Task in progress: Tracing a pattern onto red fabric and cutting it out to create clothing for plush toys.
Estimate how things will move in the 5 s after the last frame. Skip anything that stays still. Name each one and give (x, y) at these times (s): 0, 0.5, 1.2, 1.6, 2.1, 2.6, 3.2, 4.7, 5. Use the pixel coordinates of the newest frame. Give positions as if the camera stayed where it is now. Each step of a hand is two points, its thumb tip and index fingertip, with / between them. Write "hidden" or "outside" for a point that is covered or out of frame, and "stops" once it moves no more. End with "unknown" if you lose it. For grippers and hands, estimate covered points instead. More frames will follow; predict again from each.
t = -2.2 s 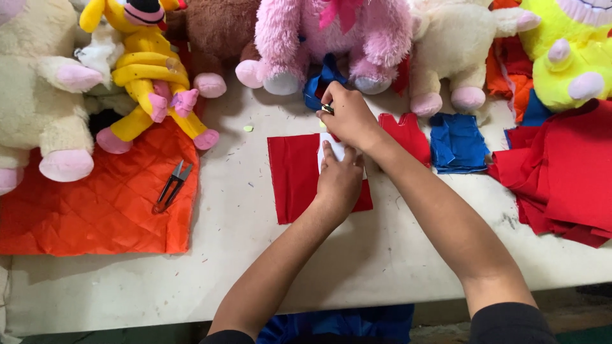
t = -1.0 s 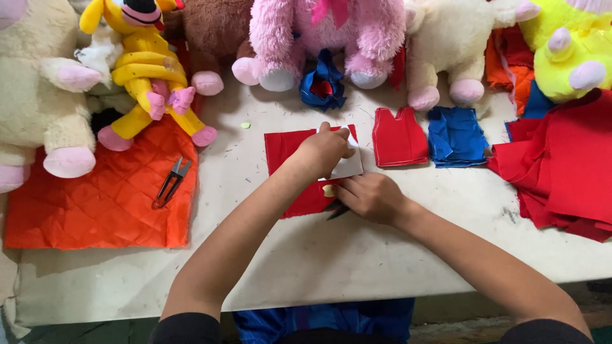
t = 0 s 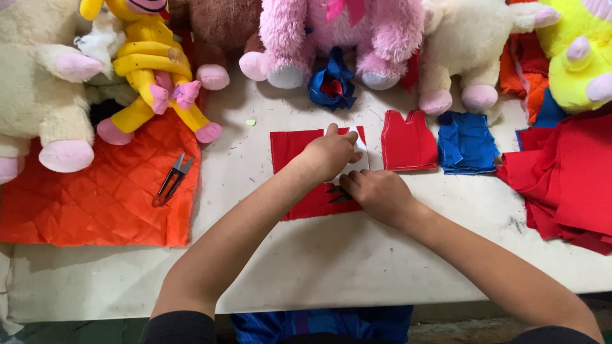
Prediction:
large yellow tailor's chalk: hidden hidden (391, 169) (415, 162) (378, 143) (326, 170) (324, 193) hidden (320, 155)
black thread snips: (339, 195) (364, 183) (403, 167) (428, 146) (387, 119) (315, 139) (305, 165) (303, 116) (313, 124)
left hand: (319, 169)/(354, 161) (321, 169)/(354, 159) (326, 172)/(355, 160) (335, 173)/(353, 161) (346, 187)/(356, 166) (346, 188)/(353, 172) (358, 183)/(361, 176) (356, 190)/(354, 167) (359, 190)/(355, 170)
right hand: (352, 187)/(348, 183) (376, 178)/(373, 178) (404, 170)/(393, 164) (414, 147)/(412, 151) (380, 127)/(375, 124) (325, 147)/(321, 142) (322, 169)/(319, 163) (322, 127)/(321, 117) (327, 136)/(325, 134)

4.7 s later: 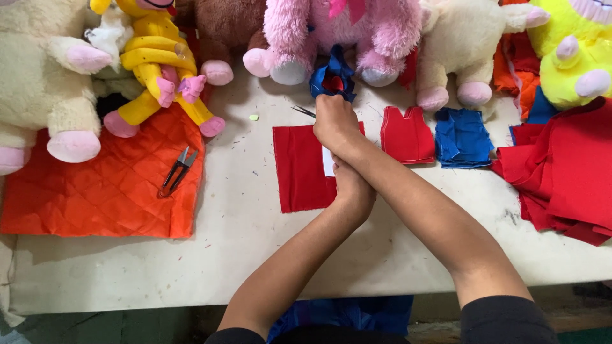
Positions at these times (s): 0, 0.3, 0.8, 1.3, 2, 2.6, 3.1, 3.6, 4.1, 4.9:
white paper vest pattern: (328, 162) (328, 162) (328, 162) (328, 162) (328, 162) (276, 106) (269, 110) (279, 104) (255, 109) (255, 109)
large yellow tailor's chalk: hidden (327, 141) (327, 167) (325, 172) (337, 114) (354, 98) (307, 100) (263, 103) stops
black thread snips: (306, 112) (316, 119) (308, 145) (305, 152) (346, 95) (365, 107) (288, 113) (362, 130) (389, 128) (366, 137)
left hand: (357, 185)/(355, 162) (359, 185)/(355, 166) (360, 180)/(359, 163) (361, 177)/(362, 163) (351, 168)/(357, 152) (289, 129)/(287, 123) (254, 110)/(252, 100) (283, 122)/(271, 97) (304, 128)/(300, 106) (310, 147)/(308, 156)
right hand: (324, 122)/(323, 113) (329, 130)/(327, 129) (327, 152)/(326, 153) (325, 157)/(323, 156) (337, 100)/(338, 96) (349, 103)/(352, 98) (289, 121)/(285, 106) (352, 121)/(349, 118) (378, 114)/(377, 113) (370, 127)/(337, 133)

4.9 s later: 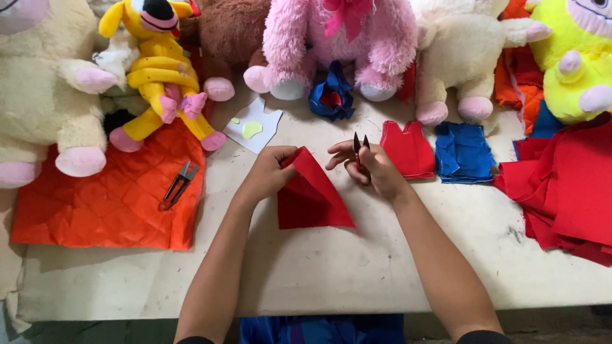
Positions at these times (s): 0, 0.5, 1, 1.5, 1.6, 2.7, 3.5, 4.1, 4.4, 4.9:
red fabric piece: (312, 194) (300, 216) (310, 201) (309, 189) stops
black thread snips: (361, 154) (345, 162) (356, 147) (344, 153) (344, 154) (342, 154) (340, 153) (339, 151) stops
left hand: (306, 162)/(305, 171) (299, 180)/(304, 179) (322, 159)/(331, 152) (323, 155)/(324, 141) (323, 156)/(324, 140) (322, 156)/(323, 137) (324, 157)/(325, 136) stops
right hand: (364, 145)/(333, 148) (330, 179)/(329, 173) (347, 152)/(342, 147) (351, 148)/(342, 162) (348, 149)/(339, 162) (343, 150)/(335, 165) (340, 148)/(333, 158) (337, 145)/(333, 157) stops

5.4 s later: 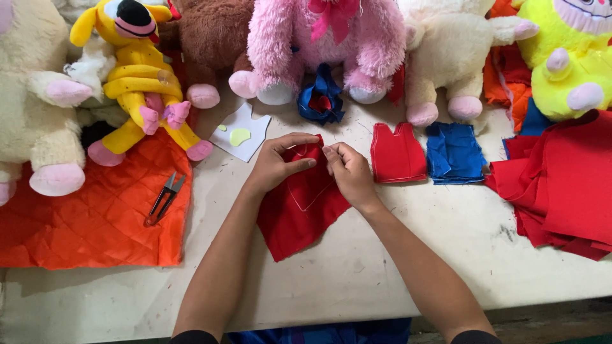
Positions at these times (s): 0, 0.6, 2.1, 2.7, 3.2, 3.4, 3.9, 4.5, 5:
black thread snips: (328, 153) (327, 147) (328, 144) (328, 145) (331, 146) (334, 142) (341, 154) (328, 153) (333, 152)
left hand: (315, 163)/(317, 139) (316, 159)/(320, 134) (316, 162)/(320, 130) (316, 164)/(320, 130) (313, 156)/(316, 127) (313, 157)/(317, 128) (311, 153)/(319, 128) (316, 160)/(324, 135) (321, 168)/(330, 144)
right hand: (327, 148)/(323, 163) (324, 147)/(322, 162) (323, 142)/(321, 159) (322, 145)/(321, 160) (329, 144)/(323, 156) (340, 138)/(331, 146) (320, 152)/(323, 144) (326, 154)/(328, 152) (331, 153)/(333, 151)

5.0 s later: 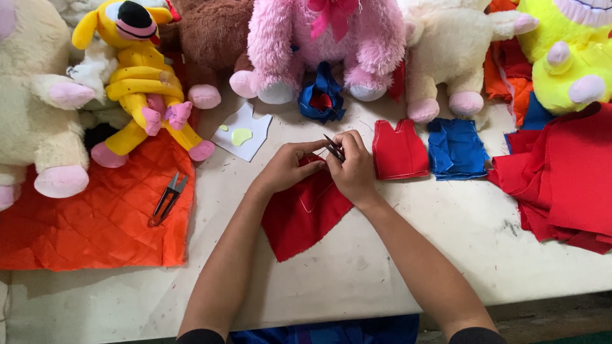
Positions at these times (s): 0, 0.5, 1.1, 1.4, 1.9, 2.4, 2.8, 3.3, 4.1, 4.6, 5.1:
black thread snips: (335, 149) (338, 147) (342, 145) (349, 132) (342, 155) (341, 154) (335, 156) (325, 151) (338, 140) (349, 156) (351, 155)
left hand: (323, 166)/(332, 141) (327, 172)/(334, 150) (330, 178)/(337, 168) (315, 158)/(323, 144) (296, 156)/(309, 126) (304, 156)/(316, 129) (305, 158)/(318, 130) (307, 160)/(320, 133) (306, 156)/(315, 132) (322, 176)/(337, 150) (303, 159)/(314, 135)
right hand: (332, 151)/(335, 149) (335, 149)/(337, 147) (338, 143)/(338, 144) (346, 136)/(350, 126) (331, 156)/(326, 148) (327, 157)/(327, 146) (322, 159)/(322, 149) (319, 158)/(318, 152) (338, 144)/(334, 137) (339, 152)/(326, 146) (334, 156)/(333, 156)

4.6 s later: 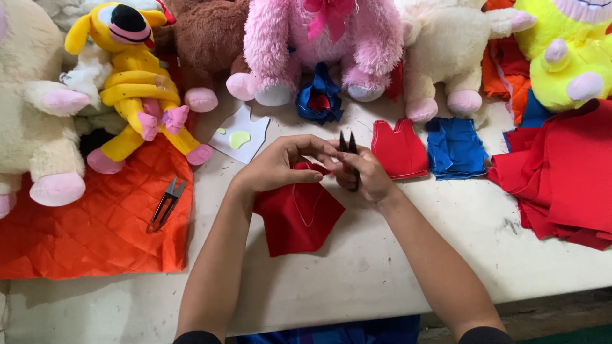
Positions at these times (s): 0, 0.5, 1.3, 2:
black thread snips: (349, 158) (351, 157) (367, 122) (338, 100)
left hand: (323, 179)/(338, 152) (303, 162)/(314, 137) (302, 157)/(313, 141) (299, 165)/(308, 163)
right hand: (339, 154)/(326, 148) (334, 157)/(333, 158) (345, 121)/(344, 122) (321, 105)/(323, 99)

